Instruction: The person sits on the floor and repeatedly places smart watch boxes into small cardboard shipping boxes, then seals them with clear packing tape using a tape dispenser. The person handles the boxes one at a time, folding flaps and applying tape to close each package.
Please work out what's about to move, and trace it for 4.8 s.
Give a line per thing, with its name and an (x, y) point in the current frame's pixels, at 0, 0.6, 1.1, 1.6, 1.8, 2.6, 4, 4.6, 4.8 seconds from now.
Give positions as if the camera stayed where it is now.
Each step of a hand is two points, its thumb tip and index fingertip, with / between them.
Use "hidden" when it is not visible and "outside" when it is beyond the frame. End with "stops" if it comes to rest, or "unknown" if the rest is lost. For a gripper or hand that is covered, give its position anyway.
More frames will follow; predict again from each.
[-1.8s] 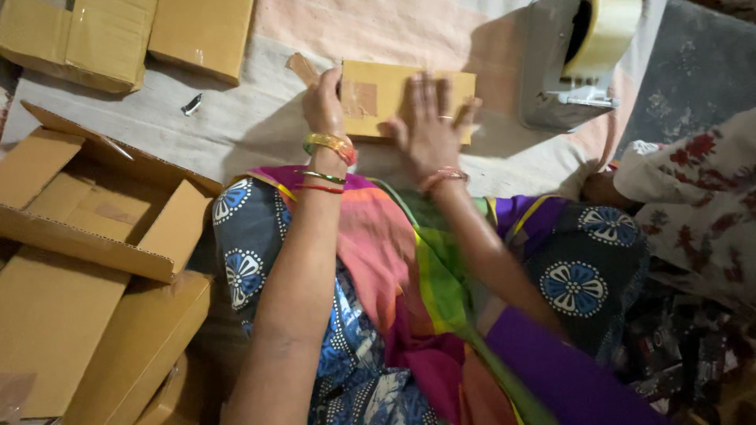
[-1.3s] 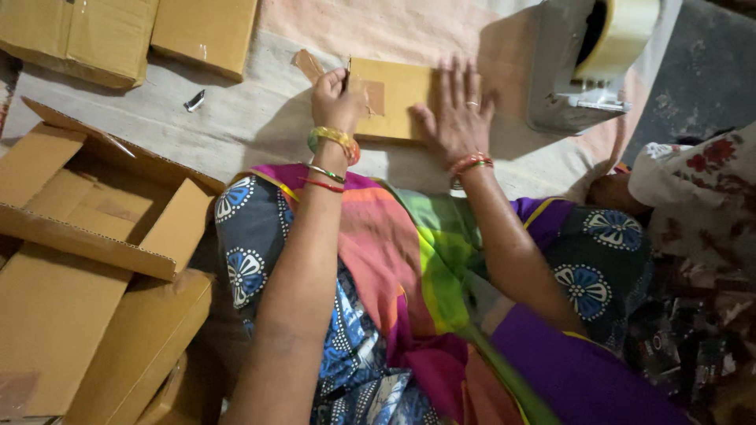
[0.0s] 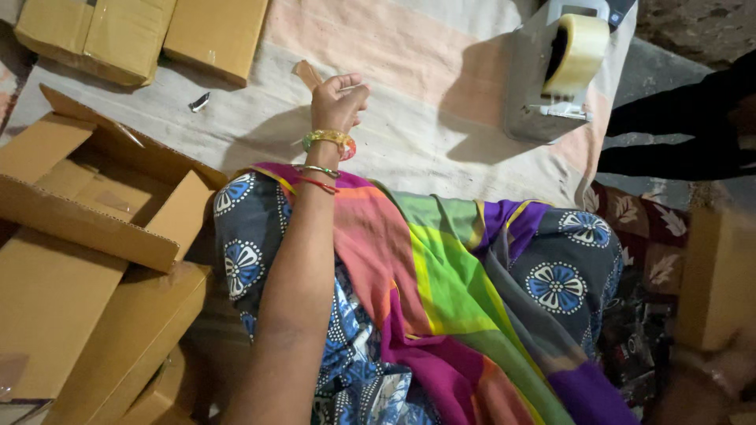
black smart watch box lid: hidden hidden hidden (420, 29) (425, 79) (431, 77) (443, 67) (450, 68) (453, 68)
white tray with smart watch and orange straps: hidden hidden hidden hidden hidden hidden (398, 90) (355, 70) (363, 69)
left hand: (367, 88)/(358, 80) (352, 69)/(348, 61) (357, 54)/(354, 49) (380, 71)/(371, 64) (411, 99)/(392, 76) (416, 93)/(407, 64) (373, 82)/(373, 85) (317, 52)/(316, 52) (316, 51)/(316, 48)
right hand: (652, 306)/(666, 296) (599, 166)/(611, 150) (411, 30)/outside (415, 73)/(432, 9) (427, 129)/(442, 74) (433, 117)/(445, 81) (452, 96)/(464, 63) (437, 117)/(473, 63) (430, 117)/(452, 68)

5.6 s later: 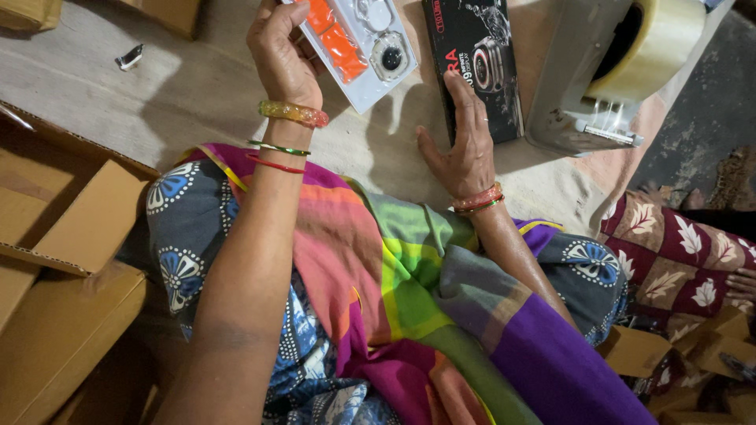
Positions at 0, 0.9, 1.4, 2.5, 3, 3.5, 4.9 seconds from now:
black smart watch box lid: (475, 65) (472, 48) (418, 64) (380, 79) (381, 80) (378, 82) (385, 92)
white tray with smart watch and orange straps: (358, 42) (376, 64) (387, 78) (363, 103) (368, 95) (365, 102) (401, 44)
left hand: (295, 8)/(293, 6) (342, 35)/(344, 35) (373, 30)/(396, 44) (315, 13)/outside (324, 10)/outside (315, 11)/outside (388, 54)/(372, 10)
right hand: (423, 130)/(454, 74) (448, 116)/(498, 58) (405, 141)/(434, 77) (387, 168)/(393, 99) (388, 179)/(400, 87) (383, 178)/(394, 95) (429, 137)/(437, 93)

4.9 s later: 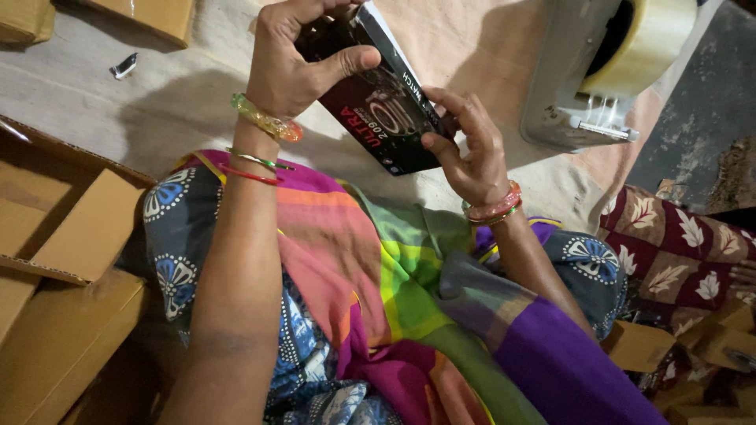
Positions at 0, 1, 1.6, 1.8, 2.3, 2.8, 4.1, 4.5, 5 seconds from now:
black smart watch box lid: (376, 94) (391, 126) (405, 60) (407, 57) (414, 76) (520, 95) (646, 147) (658, 98) (588, 85)
small brown cardboard box: (142, 14) (142, 14) (142, 14) (142, 14) outside (377, 93) (409, 155) stops
left hand: (376, 56)/(359, 12) (402, 118)/(403, 72) (344, 3)/outside outside outside (310, 75)/(245, 16) (436, 12)/(414, 24) (438, 6)/(423, 17) (453, 12)/(437, 27)
right hand: (422, 138)/(429, 94) (411, 129)/(429, 100) (459, 104)/(462, 77) (467, 95)/(463, 77) (465, 92)/(466, 78) (550, 112)/(562, 104) (733, 285)/outside outside (678, 131)/(710, 90)

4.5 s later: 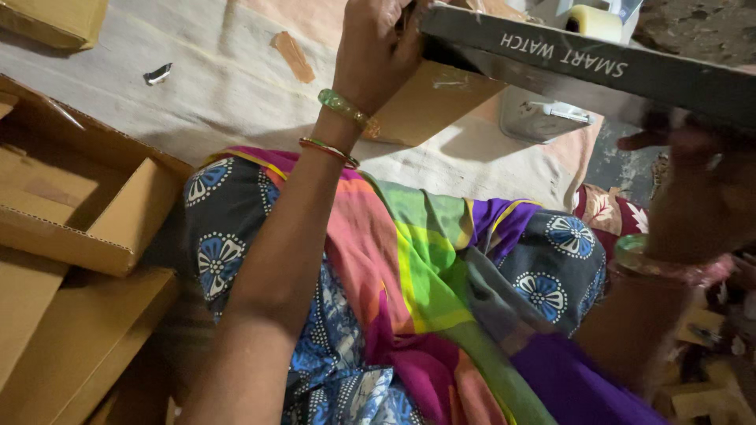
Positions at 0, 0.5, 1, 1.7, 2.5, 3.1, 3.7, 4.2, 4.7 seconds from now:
black smart watch box lid: (591, 73) (545, 44) (446, 46) (444, 57) (428, 53) hidden hidden hidden hidden
small brown cardboard box: (428, 90) (427, 91) (416, 77) (409, 79) (400, 82) (402, 81) (398, 79) (400, 79) (406, 77)
left hand: outside/(418, 12) (444, 1)/(429, 18) outside/(402, 6) (398, 30)/(394, 19) (408, 38)/(397, 21) (408, 43)/(390, 23) (409, 33)/(415, 19) (404, 41)/(414, 27) (405, 27)/(400, 26)
right hand: (676, 133)/(685, 125) (610, 68)/(624, 34) (501, 59)/(520, 3) (491, 43)/(498, 7) (452, 56)/(467, 16) (463, 44)/(472, 18) (453, 51)/(461, 32) (460, 50)/(462, 38) (466, 49)/(459, 25)

